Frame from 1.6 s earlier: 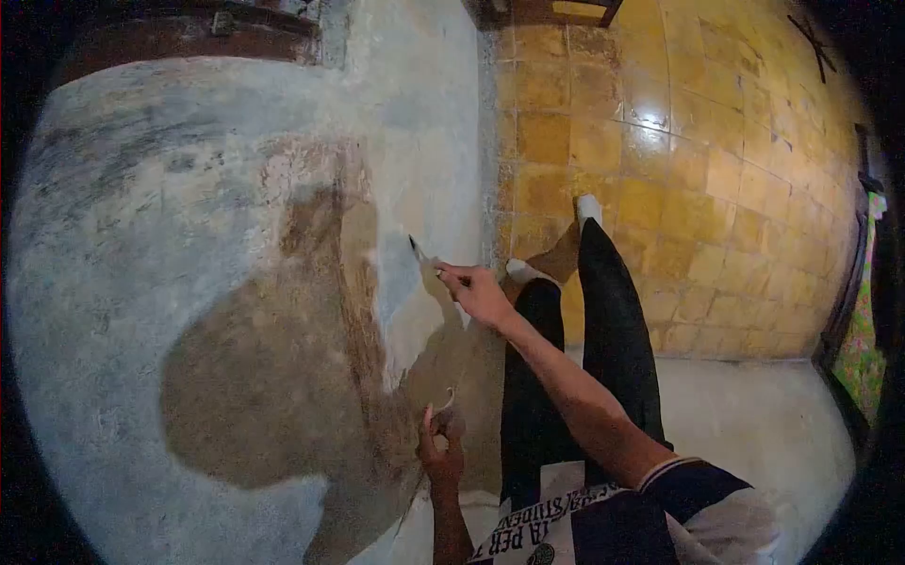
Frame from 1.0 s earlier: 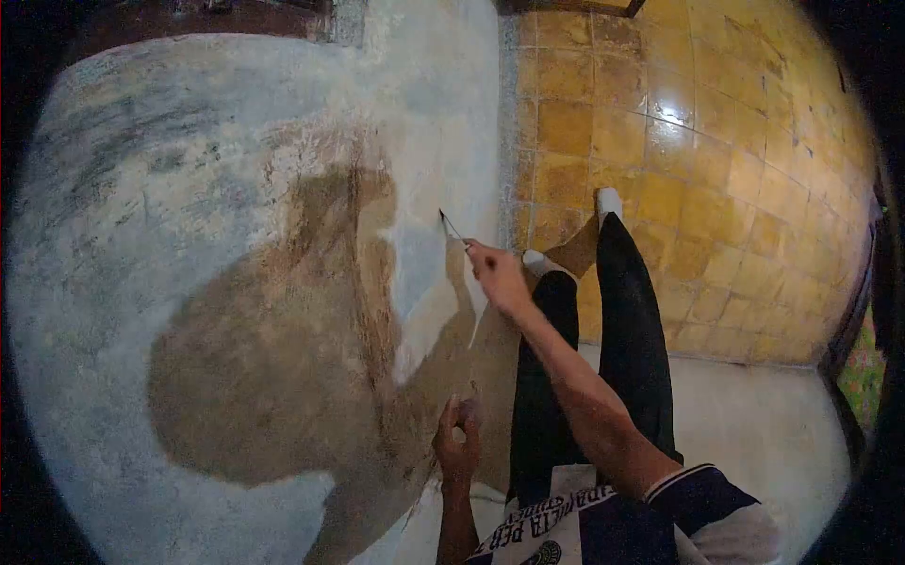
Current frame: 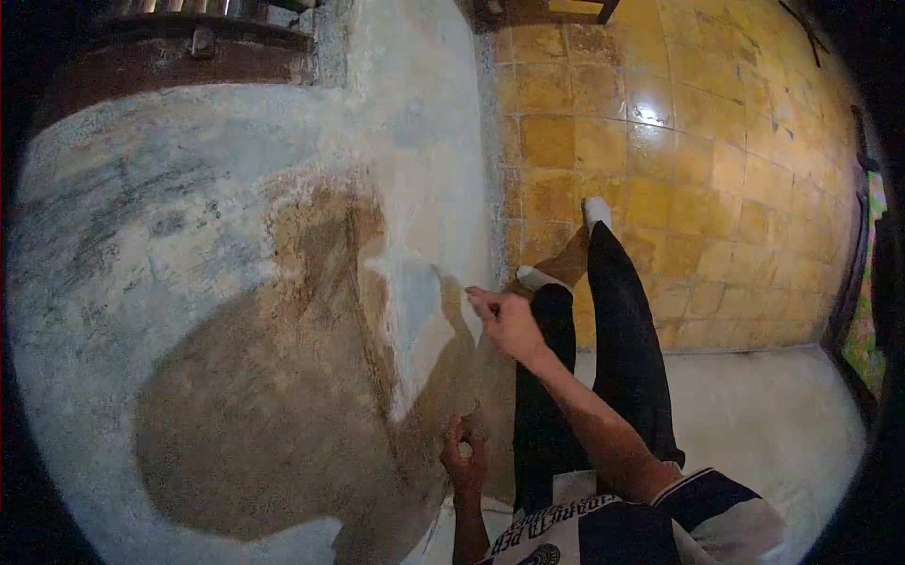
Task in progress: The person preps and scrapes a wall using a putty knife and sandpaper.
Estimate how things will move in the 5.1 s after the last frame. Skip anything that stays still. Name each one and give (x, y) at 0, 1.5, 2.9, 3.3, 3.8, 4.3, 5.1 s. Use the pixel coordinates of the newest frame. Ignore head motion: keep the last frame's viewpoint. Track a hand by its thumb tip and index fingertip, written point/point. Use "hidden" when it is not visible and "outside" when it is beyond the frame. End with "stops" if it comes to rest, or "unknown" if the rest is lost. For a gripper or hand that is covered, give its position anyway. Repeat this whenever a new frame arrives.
metal putty knife with dark handle: (462, 288) (458, 277) (736, 215) (746, 229) (667, 295) (519, 245) (599, 328)
folded piece of sandpaper: (474, 424) (487, 415) (528, 414) (562, 482) (644, 510) (707, 442) (750, 373)
left hand: (477, 431)/(455, 415) (490, 422)/(468, 405) (513, 417)/(521, 413) (539, 489)/(546, 483) (639, 521)/(629, 506) (718, 442)/(707, 441) (747, 383)/(755, 381)
right hand: (470, 299)/(469, 290) (471, 286)/(470, 284) (738, 227)/(746, 226) (748, 231)/(756, 227) (687, 281)/(695, 235) (502, 274)/(506, 262) (636, 340)/(598, 322)

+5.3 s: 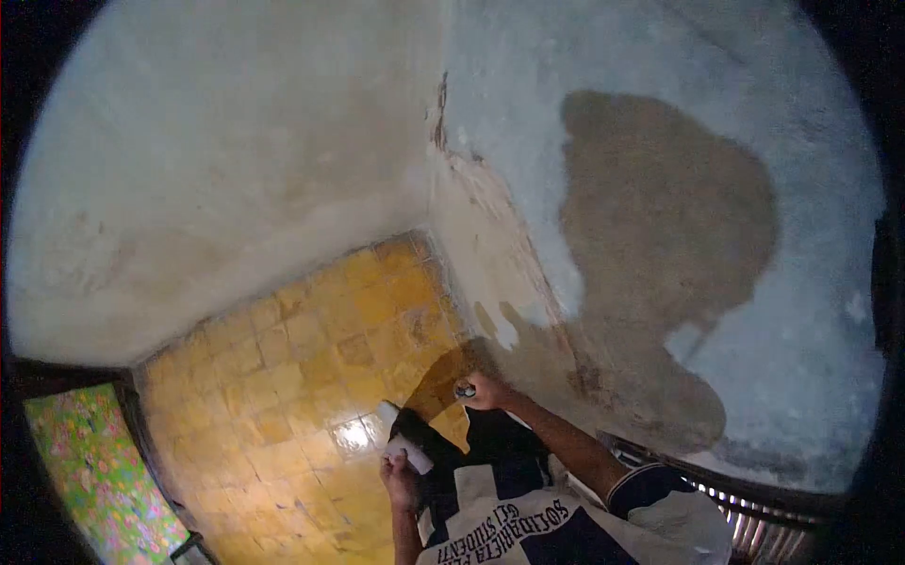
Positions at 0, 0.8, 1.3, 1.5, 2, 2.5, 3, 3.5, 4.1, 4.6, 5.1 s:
metal putty knife with dark handle: (467, 391) (505, 339) (503, 339) (503, 343) (503, 341) (501, 424) (522, 428) (505, 333) (493, 330) (491, 326) (493, 334)
folded piece of sandpaper: (410, 455) (437, 457) (430, 464) (428, 465) (418, 457) (476, 379) (492, 383) (452, 440) (445, 435) stops
left hand: (403, 453)/(396, 456) (430, 458)/(427, 455) (423, 465)/(418, 459) (423, 469)/(416, 463) (411, 463)/(398, 459) (474, 388)/(472, 379) (487, 384)/(490, 373) (448, 441)/(445, 435) (442, 435)/(440, 431) stops
right hand: (456, 401)/(459, 390) (476, 361)/(473, 347) (472, 351)/(474, 340) (477, 355)/(480, 340) (474, 356)/(474, 346) (488, 426)/(502, 427) (514, 428)/(522, 421) (478, 334)/(481, 331) (465, 337)/(463, 328) (460, 339)/(459, 325) (466, 339)/(466, 330)

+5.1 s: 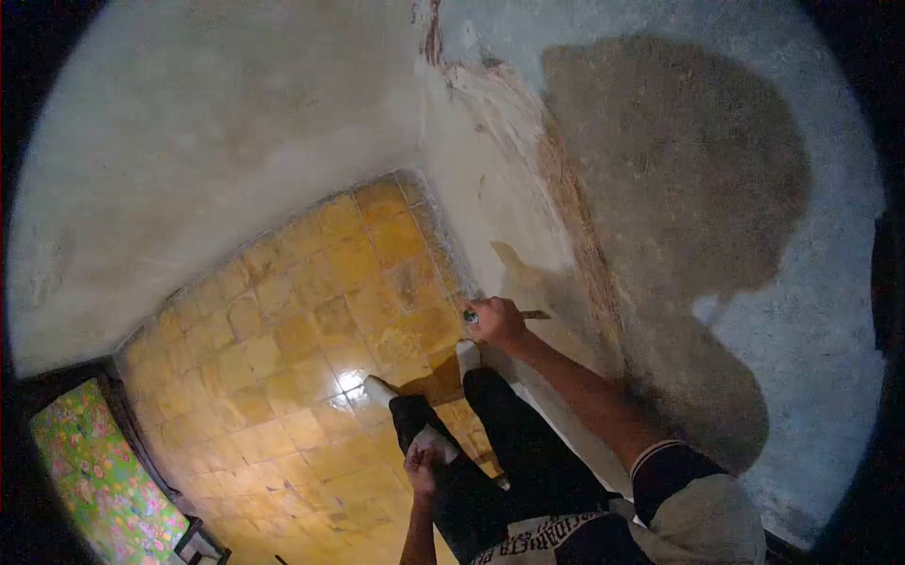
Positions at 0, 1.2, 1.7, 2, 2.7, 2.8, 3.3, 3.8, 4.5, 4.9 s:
metal putty knife with dark handle: (506, 315) (503, 307) (498, 299) (501, 302) (496, 310) (499, 303) (491, 339) (522, 391) (478, 368) (494, 316)
folded piece of sandpaper: (434, 445) (425, 438) (421, 439) (425, 439) (411, 387) (409, 373) (425, 333) (577, 343) (426, 432) (410, 452)
left hand: (432, 449)/(429, 440) (422, 442)/(418, 431) (420, 443)/(415, 432) (425, 444)/(421, 434) (408, 389)/(403, 380) (403, 377)/(399, 368) (424, 339)/(418, 332) (565, 344)/(560, 333) (418, 441)/(417, 434) (401, 460)/(399, 457)
right hand: (470, 323)/(470, 309) (464, 318)/(467, 308) (461, 303)/(464, 291) (470, 304)/(474, 297) (461, 311)/(463, 307) (468, 306)/(467, 299) (479, 343)/(488, 337) (508, 406)/(518, 388) (465, 381)/(470, 360) (452, 328)/(461, 317)

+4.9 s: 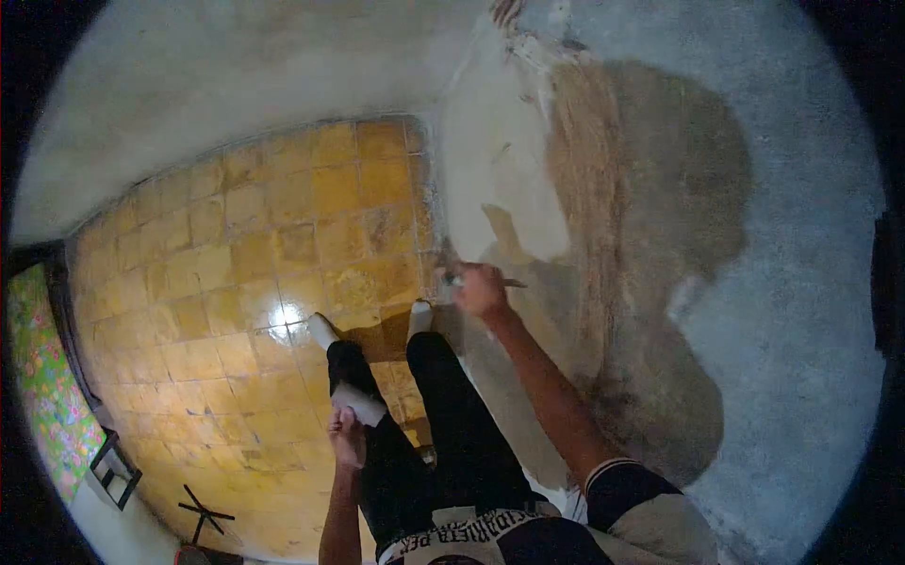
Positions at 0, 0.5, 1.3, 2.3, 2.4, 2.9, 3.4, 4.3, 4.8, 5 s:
metal putty knife with dark handle: (488, 282) (497, 289) (487, 276) (442, 431) (434, 452) (381, 525) (291, 533) (247, 453) (324, 446) (356, 391)
folded piece of sandpaper: (359, 404) (361, 395) (359, 393) (304, 439) (292, 435) (186, 420) (121, 394) (53, 322) (122, 278) (188, 238)
left hand: (348, 410)/(346, 407) (351, 402)/(349, 391) (346, 402)/(348, 393) (298, 432)/(303, 424) (287, 422)/(295, 416) (172, 407)/(187, 405) (113, 389)/(116, 381) (51, 327)/(50, 303) (119, 284)/(121, 255) (180, 249)/(203, 209)
right hand: (443, 282)/(452, 274) (464, 287)/(471, 276) (446, 277)/(455, 271) (428, 427)/(434, 416) (421, 450)/(438, 440) (390, 531)/(400, 527) (309, 549)/(296, 540) (244, 456)/(234, 445) (323, 469)/(329, 438) (346, 398)/(357, 382)

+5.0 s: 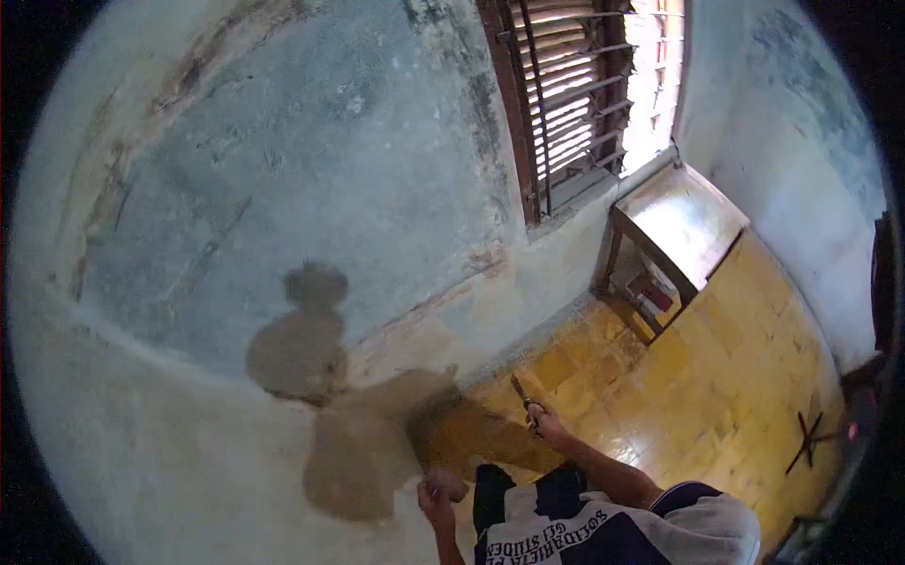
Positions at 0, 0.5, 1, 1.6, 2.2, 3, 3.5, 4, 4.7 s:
metal putty knife with dark handle: (527, 403) (465, 376) (469, 343) (474, 328) (469, 330) (469, 348) (468, 342) (474, 335) (470, 326)
folded piece of sandpaper: (445, 484) (384, 422) (408, 375) (402, 376) (413, 375) (410, 373) (410, 372) (411, 372) (398, 375)
left hand: (447, 485)/(436, 482) (377, 419)/(369, 414) (410, 371)/(402, 366) (401, 376)/(396, 370) (413, 374)/(408, 370) (410, 370)/(407, 364) (409, 371)/(405, 364) (409, 370)/(405, 364) (396, 375)/(391, 364)
right hand: (529, 407)/(526, 403) (470, 375)/(466, 385) (473, 344)/(467, 356) (474, 335)/(468, 343) (470, 337)/(467, 342) (471, 356)/(468, 355) (468, 347)/(465, 348) (476, 339)/(475, 341) (470, 336)/(469, 336)

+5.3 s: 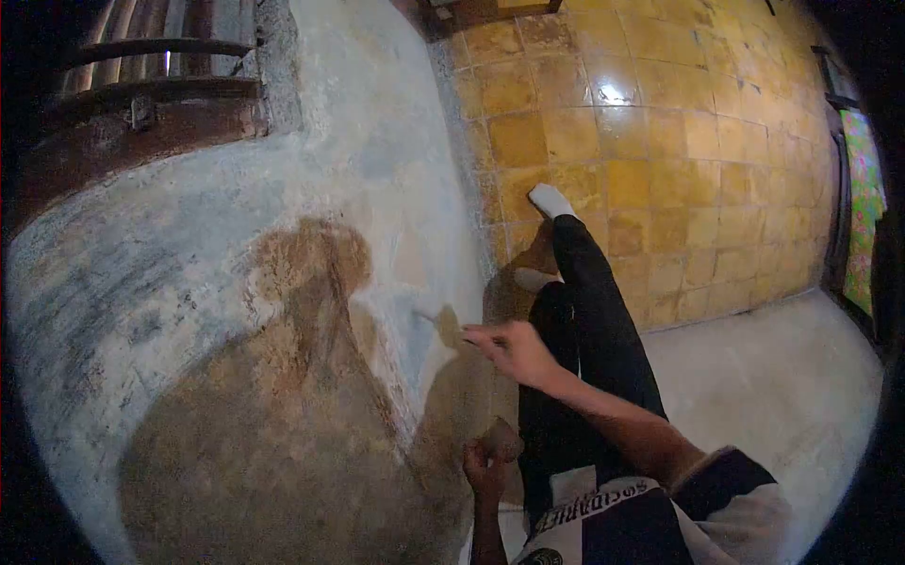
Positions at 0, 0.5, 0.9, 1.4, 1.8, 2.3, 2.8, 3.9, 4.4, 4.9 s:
metal putty knife with dark handle: (454, 331) (479, 325) (458, 328) (466, 298) (441, 323) (468, 308) (462, 317) (725, 326) (786, 174) (783, 261)
folded piece of sandpaper: (499, 441) (507, 438) (511, 438) (510, 440) (503, 435) (501, 435) (504, 433) (528, 447) (587, 431) (667, 414)
left hand: (499, 451)/(484, 443) (509, 444)/(490, 436) (512, 447)/(497, 438) (509, 444)/(491, 437) (505, 440)/(489, 431) (496, 443)/(483, 437) (497, 438)/(485, 431) (527, 455)/(503, 435) (581, 449)/(551, 438) (672, 427)/(639, 422)
right hand: (473, 331)/(473, 328) (494, 332)/(492, 326) (490, 334)/(484, 327) (486, 306)/(484, 304) (461, 333)/(461, 324) (483, 312)/(481, 313) (478, 319)/(481, 318) (724, 349)/(726, 335) (802, 197)/(791, 190) (802, 255)/(793, 232)

